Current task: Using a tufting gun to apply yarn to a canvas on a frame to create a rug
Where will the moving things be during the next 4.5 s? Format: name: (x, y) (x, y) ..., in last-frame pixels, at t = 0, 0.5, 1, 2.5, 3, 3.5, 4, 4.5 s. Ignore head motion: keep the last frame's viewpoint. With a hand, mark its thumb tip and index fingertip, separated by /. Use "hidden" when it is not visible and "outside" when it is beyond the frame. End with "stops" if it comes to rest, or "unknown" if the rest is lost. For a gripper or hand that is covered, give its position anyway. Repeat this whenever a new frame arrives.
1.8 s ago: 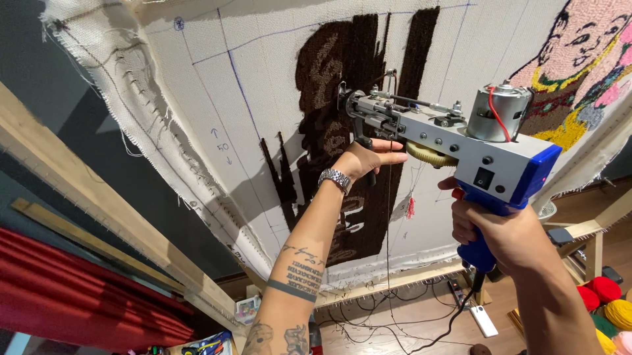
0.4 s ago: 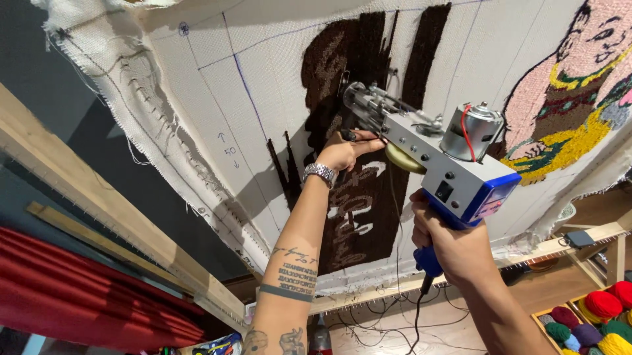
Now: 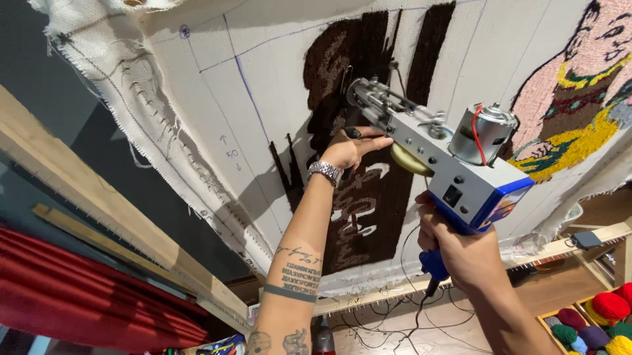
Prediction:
blue and silver tufting gun: (446, 168) (445, 165) (449, 164) (546, 160) (530, 157) (499, 146) (487, 141) (435, 168)
dark brown yarn strand: (407, 242) (411, 208) hidden (436, 207) (404, 235) (399, 236) (405, 225) (383, 222)
left hand: (388, 143)/(380, 136) (380, 146)/(376, 140) (376, 142)/(384, 132) (438, 160)/(438, 159) (421, 167)/(400, 176) (427, 161)/(425, 156) (426, 154)/(425, 149) (389, 142)/(379, 135)
right hand: (420, 211)/(417, 205) (420, 211)/(416, 203) (421, 209)/(417, 205) (538, 237)/(527, 228) (521, 231)/(497, 206) (495, 218)/(482, 204) (477, 214)/(466, 192) (428, 219)/(429, 221)

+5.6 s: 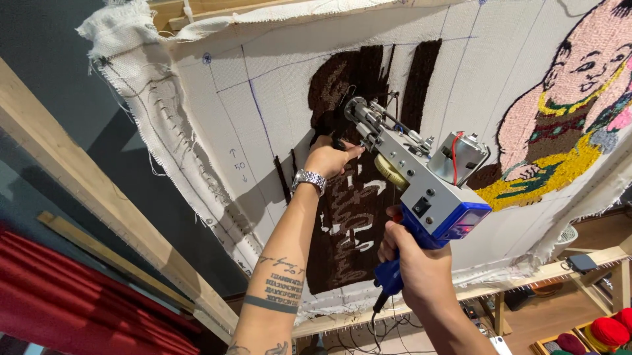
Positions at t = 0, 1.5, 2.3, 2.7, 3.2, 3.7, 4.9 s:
blue and silver tufting gun: (420, 182) (441, 180) (491, 193) (497, 187) (495, 179) (479, 166) (453, 176)
dark brown yarn strand: hidden hidden (420, 245) (411, 251) (402, 248) (410, 239) (399, 240)
left hand: (365, 147)/(339, 170) (376, 145)/(371, 148) (420, 179)/(411, 177) (421, 186)/(423, 187) (413, 188)/(399, 197) (416, 174)/(414, 172) (401, 164)/(403, 167)
right hand: (388, 221)/(386, 217) (416, 227)/(412, 209) (485, 252)/(474, 231) (493, 250)/(476, 230) (490, 244)/(471, 225) (476, 226)/(458, 209) (448, 232)/(443, 212)

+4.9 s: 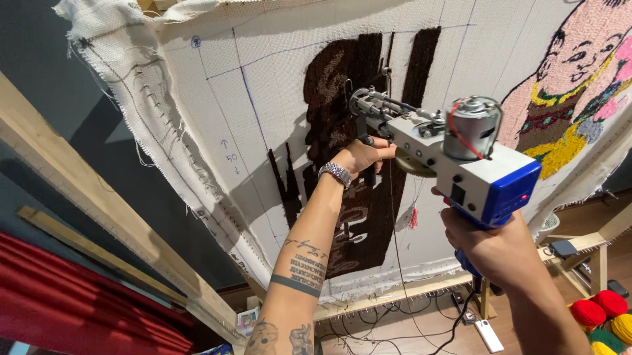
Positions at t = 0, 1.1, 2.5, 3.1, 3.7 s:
blue and silver tufting gun: (449, 163) (431, 158) (472, 165) (517, 192) (509, 214)
dark brown yarn strand: (395, 227) (394, 225) (434, 226) (442, 258) (418, 281)
left hand: (398, 152)/(399, 155) (374, 150)/(362, 157) (408, 150)/(408, 146) (436, 186)/(436, 192) (421, 219)/(406, 238)
right hand: (445, 217)/(440, 197) (404, 212)/(400, 195) (454, 224)/(445, 202) (526, 253)/(499, 234) (521, 278)/(496, 261)

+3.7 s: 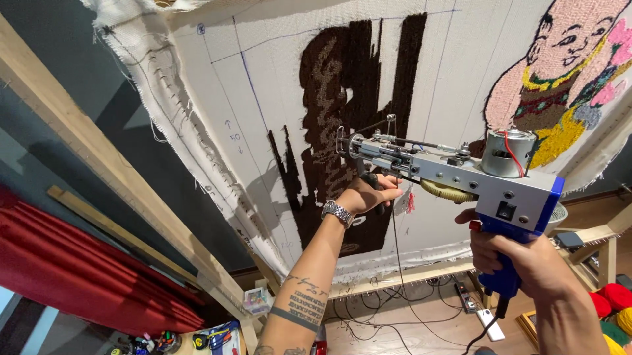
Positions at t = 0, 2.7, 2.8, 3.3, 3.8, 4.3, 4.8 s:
blue and silver tufting gun: (476, 183) (382, 242) (391, 241) (432, 223) (446, 212) (431, 168) (431, 162)
dark brown yarn strand: (397, 247) hidden (466, 211) (369, 241) (362, 224) (369, 207) (349, 207)
left hand: (402, 191)/(389, 209) (331, 240)/(334, 260) (331, 233)/(336, 254) (357, 207)/(350, 210) (372, 178)/(378, 180) (362, 140)/(371, 138) (363, 140)/(372, 137)

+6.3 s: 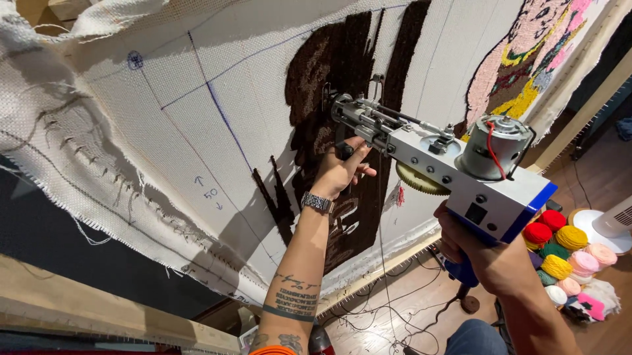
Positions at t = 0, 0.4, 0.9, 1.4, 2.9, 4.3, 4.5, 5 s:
blue and silver tufting gun: (454, 179) (457, 182) (457, 177) (496, 185) (518, 189) (454, 185) (464, 182) (503, 198)
dark brown yarn strand: (381, 237) (380, 234) (382, 223) (400, 239) (403, 246) (373, 237) (379, 237) (405, 245)
left hand: (369, 147)/(367, 141) (368, 147)/(367, 141) (370, 140)/(370, 137) (390, 153)/(395, 153) (416, 191)/(414, 185) (372, 157)/(383, 159) (383, 161)/(384, 159) (412, 178)/(410, 174)
right hand: (439, 217)/(446, 223) (446, 222)/(440, 220) (446, 211)/(449, 217) (484, 229)/(471, 213) (514, 239)/(510, 230) (447, 218)/(437, 210) (461, 223)/(443, 208) (504, 251)/(505, 235)

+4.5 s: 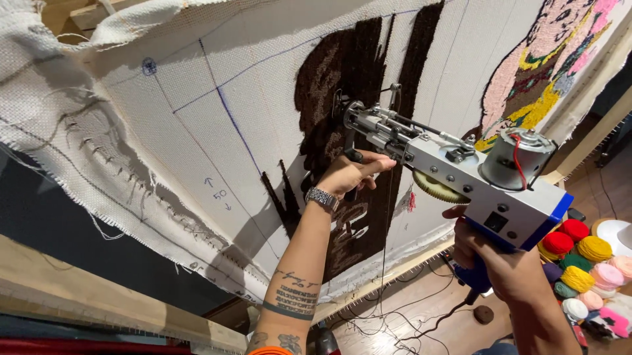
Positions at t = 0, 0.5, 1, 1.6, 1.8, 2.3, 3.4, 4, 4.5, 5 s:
blue and silver tufting gun: (471, 188) (513, 206) (512, 201) (509, 194) (504, 191) (472, 184) (505, 190) (559, 200) (533, 194) (524, 188)
dark brown yarn strand: (384, 242) (409, 250) (408, 247) (407, 243) (407, 239) (386, 228) (393, 239) (416, 256) (399, 255) (412, 255)
left hand: (389, 165)/(391, 163) (418, 183)/(417, 178) (414, 181)/(413, 175) (412, 177)/(410, 172) (410, 173)/(407, 170) (391, 157)/(388, 158) (408, 162)/(411, 166) (437, 184)/(435, 187) (415, 194)/(410, 199) (423, 193)/(418, 189)
right hand: (466, 230)/(449, 214) (512, 260)/(514, 244) (502, 247)/(483, 230) (499, 242)/(486, 225) (494, 235)/(481, 220) (465, 216)/(453, 210) (496, 225)/(485, 216) (550, 252)/(550, 249) (529, 245)/(510, 225) (519, 237)/(500, 220)

